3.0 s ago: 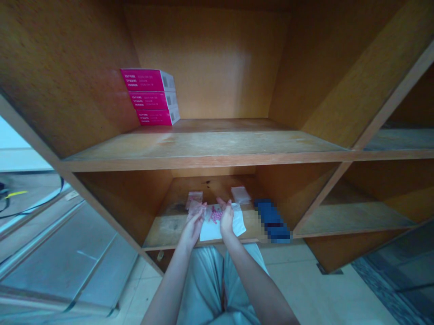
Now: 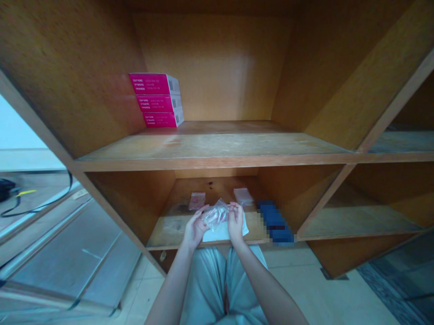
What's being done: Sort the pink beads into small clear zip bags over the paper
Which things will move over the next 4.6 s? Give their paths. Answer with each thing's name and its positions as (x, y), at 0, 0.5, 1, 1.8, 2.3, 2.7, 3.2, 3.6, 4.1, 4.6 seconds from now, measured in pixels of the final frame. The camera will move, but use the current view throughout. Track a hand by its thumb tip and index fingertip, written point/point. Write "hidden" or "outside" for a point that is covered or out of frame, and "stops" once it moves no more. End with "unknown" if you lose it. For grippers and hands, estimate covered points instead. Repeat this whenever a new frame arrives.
left hand: (203, 214)/(208, 207) (210, 215)/(209, 214) (210, 214)/(208, 214) (210, 215)/(207, 216) (213, 217)/(213, 216) (213, 218)/(213, 217) (213, 217)/(212, 216) (212, 217)/(211, 216) (210, 215)/(213, 214) (215, 219)/(217, 216)
right hand: (232, 210)/(231, 204) (224, 211)/(224, 209) (223, 212)/(221, 215) (220, 213)/(218, 216) (216, 218)/(215, 218) (215, 218)/(214, 217) (217, 217)/(214, 217) (217, 216)/(214, 217) (220, 212)/(214, 214) (225, 209)/(220, 212)

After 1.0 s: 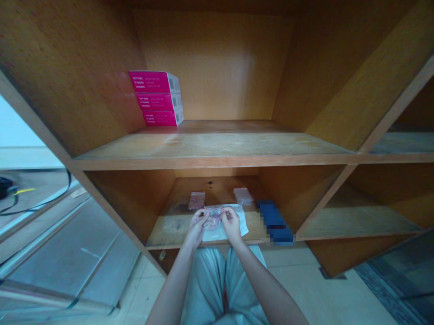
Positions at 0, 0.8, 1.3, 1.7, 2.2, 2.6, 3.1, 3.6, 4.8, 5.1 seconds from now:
small clear zip bag: (213, 218) (212, 220) (213, 221) (213, 221) (213, 221) (213, 221) (213, 219) (216, 217) (220, 209) (232, 202)
left hand: (210, 214)/(208, 213) (210, 215)/(207, 215) (213, 217)/(213, 216) (213, 217)/(213, 217) (213, 217)/(212, 216) (212, 217)/(211, 216) (210, 215)/(213, 214) (215, 219)/(217, 216) (211, 214)/(213, 219) (207, 212)/(211, 217)
right hand: (223, 212)/(221, 214) (220, 213)/(218, 216) (216, 218)/(215, 218) (215, 218)/(214, 217) (217, 217)/(214, 217) (217, 215)/(214, 217) (220, 212)/(214, 214) (225, 209)/(221, 211) (227, 209)/(223, 207) (239, 200)/(236, 196)

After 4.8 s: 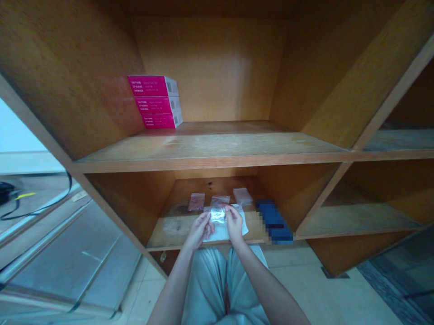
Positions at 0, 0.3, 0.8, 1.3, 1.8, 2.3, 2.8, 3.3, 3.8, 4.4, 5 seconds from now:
small clear zip bag: (219, 209) (231, 202) (242, 193) stops
small clear zip bag with pink beads: (197, 201) (197, 201) (197, 201) (197, 201) (197, 201) (197, 201) (197, 201) (195, 198) (197, 202) (203, 213) (200, 213)
left hand: (210, 215)/(213, 219) (206, 213)/(210, 218) (209, 214)/(212, 219) (209, 214)/(212, 218) (208, 213)/(211, 218) (199, 206)/(200, 205) (201, 208)/(202, 208) (193, 200)/(195, 198) (185, 202)/(184, 201) (193, 210)/(191, 211) (199, 214)/(191, 208)
right hand: (226, 209)/(222, 207) (238, 200)/(235, 196) (238, 188)/(241, 185) (243, 191)/(243, 187) (235, 201)/(231, 195) (232, 208)/(226, 203) (232, 209)/(226, 205) (232, 209)/(226, 205) (232, 209)/(226, 205) (229, 209)/(223, 208) (211, 210)/(208, 209)

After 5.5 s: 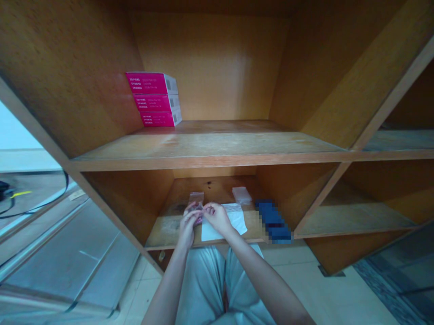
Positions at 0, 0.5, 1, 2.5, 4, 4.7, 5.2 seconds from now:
left hand: (199, 214)/(202, 213) (199, 213)/(201, 213) (199, 214)/(201, 214) (196, 213)/(198, 214) (207, 221)/(206, 211) (206, 219)/(204, 206) (203, 216)/(200, 208)
right hand: (204, 212)/(203, 211) (204, 215)/(200, 212) (202, 214)/(202, 213) (204, 210)/(203, 213) (206, 212)/(205, 215) (208, 216)/(205, 218) (232, 196)/(225, 194)

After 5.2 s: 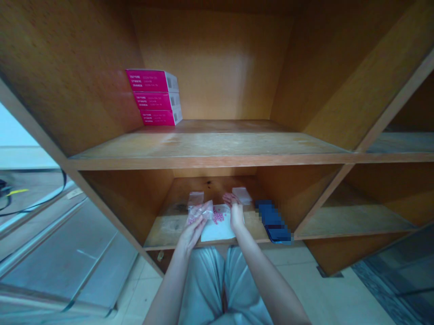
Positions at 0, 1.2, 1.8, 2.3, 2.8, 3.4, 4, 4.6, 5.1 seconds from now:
small clear zip bag with pink beads: (201, 213) (210, 212) (214, 211) (217, 209) (216, 209) (218, 206) stops
left hand: (203, 216)/(200, 208) (216, 217)/(214, 209) (222, 215)/(219, 206) (224, 219)/(219, 201) (224, 217)/(222, 205) (225, 212)/(224, 204) stops
right hand: (232, 196)/(225, 194) (229, 204)/(220, 200) stops

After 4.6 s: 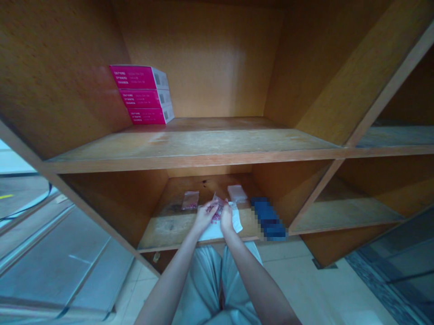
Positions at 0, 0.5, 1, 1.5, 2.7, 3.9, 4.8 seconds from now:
small clear zip bag with pink beads: (216, 205) (216, 206) (216, 208) (205, 202) (201, 206) (209, 205) (208, 213)
left hand: (218, 207)/(219, 202) (218, 208)/(219, 204) (218, 208)/(221, 204) (208, 204)/(207, 200) (203, 211)/(204, 204) (198, 212)/(200, 209) (202, 212)/(202, 211)
right hand: (224, 201)/(217, 199) (225, 201)/(217, 199) (225, 201)/(217, 199) (226, 200)/(217, 199) (213, 208)/(211, 213) (223, 205)/(220, 206) (219, 206)/(217, 209)

